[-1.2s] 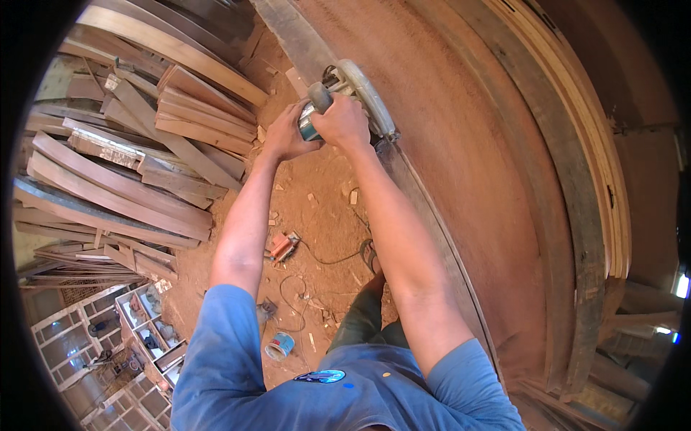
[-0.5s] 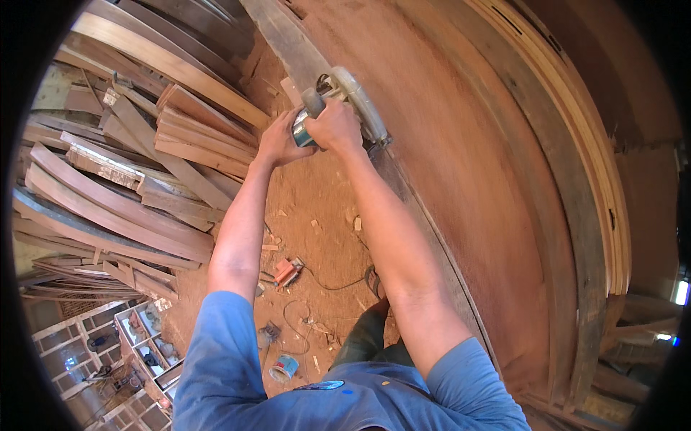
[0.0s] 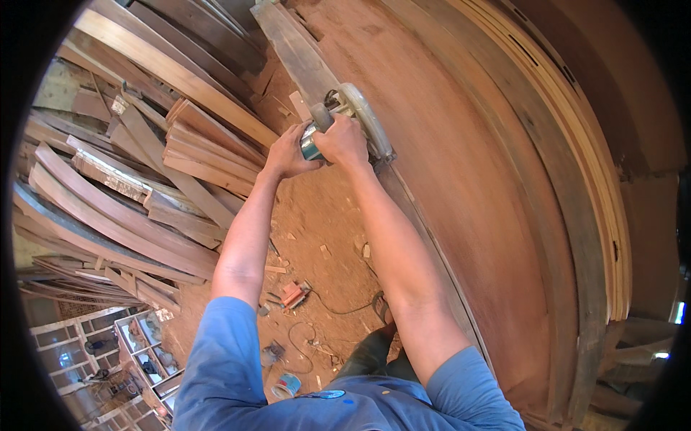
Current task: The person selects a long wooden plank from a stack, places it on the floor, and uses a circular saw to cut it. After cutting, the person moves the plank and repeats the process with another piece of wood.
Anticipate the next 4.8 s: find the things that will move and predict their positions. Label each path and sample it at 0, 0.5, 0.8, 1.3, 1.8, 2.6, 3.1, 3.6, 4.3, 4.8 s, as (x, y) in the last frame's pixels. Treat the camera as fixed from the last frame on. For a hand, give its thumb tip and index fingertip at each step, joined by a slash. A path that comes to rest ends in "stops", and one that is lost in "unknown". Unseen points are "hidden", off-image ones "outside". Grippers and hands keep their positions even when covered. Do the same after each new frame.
teal and silver circular saw: (342, 126) (329, 103) (320, 92) (311, 76) (301, 62) (286, 44) (280, 37) (275, 30) (269, 21) (265, 18)
left hand: (321, 164)/(310, 120) (309, 141)/(301, 99) (301, 128)/(293, 90) (293, 109)/(287, 76) (285, 92)/(280, 63) (272, 72)/(268, 46) (266, 61)/(264, 40) (263, 53)/(260, 34) (257, 44)/(256, 26) (252, 37)/(251, 21)
right hand: (318, 132)/(330, 125) (304, 108)/(315, 103) (297, 96)/(308, 92) (289, 78)/(301, 74) (281, 64)/(293, 60) (269, 44)/(280, 42) (263, 35)/(274, 34) (260, 28)/(270, 26) (255, 21)/(266, 19) (251, 18)/(262, 16)

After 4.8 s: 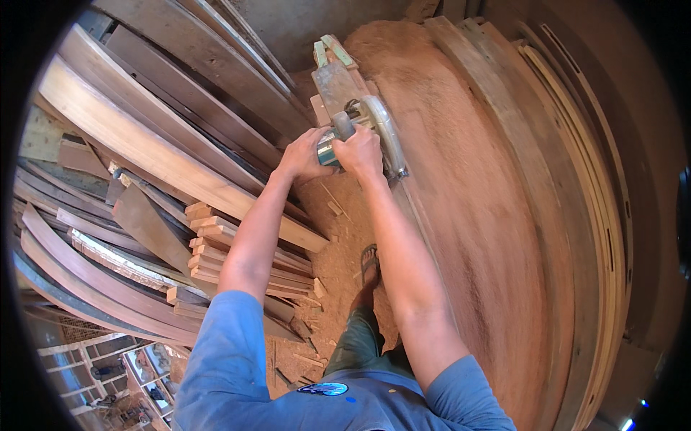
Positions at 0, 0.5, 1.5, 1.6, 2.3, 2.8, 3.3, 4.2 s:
teal and silver circular saw: (357, 137) (349, 118) (330, 82) (328, 80) (323, 68) (319, 61) (318, 71) outside
left hand: (332, 169)/(329, 128) (327, 151)/(323, 112) (309, 114)/(304, 81) (305, 111)/(301, 79) (298, 96)/(294, 68) (294, 86)/(294, 64) (294, 100)/(283, 65) (468, 358)/(475, 341)
right hand: (337, 140)/(352, 130) (331, 118)/(344, 112) (309, 82)/(320, 82) (307, 80)/(317, 79) (300, 64)/(308, 64) (297, 57)/(304, 58) (289, 99)/(303, 77) outside

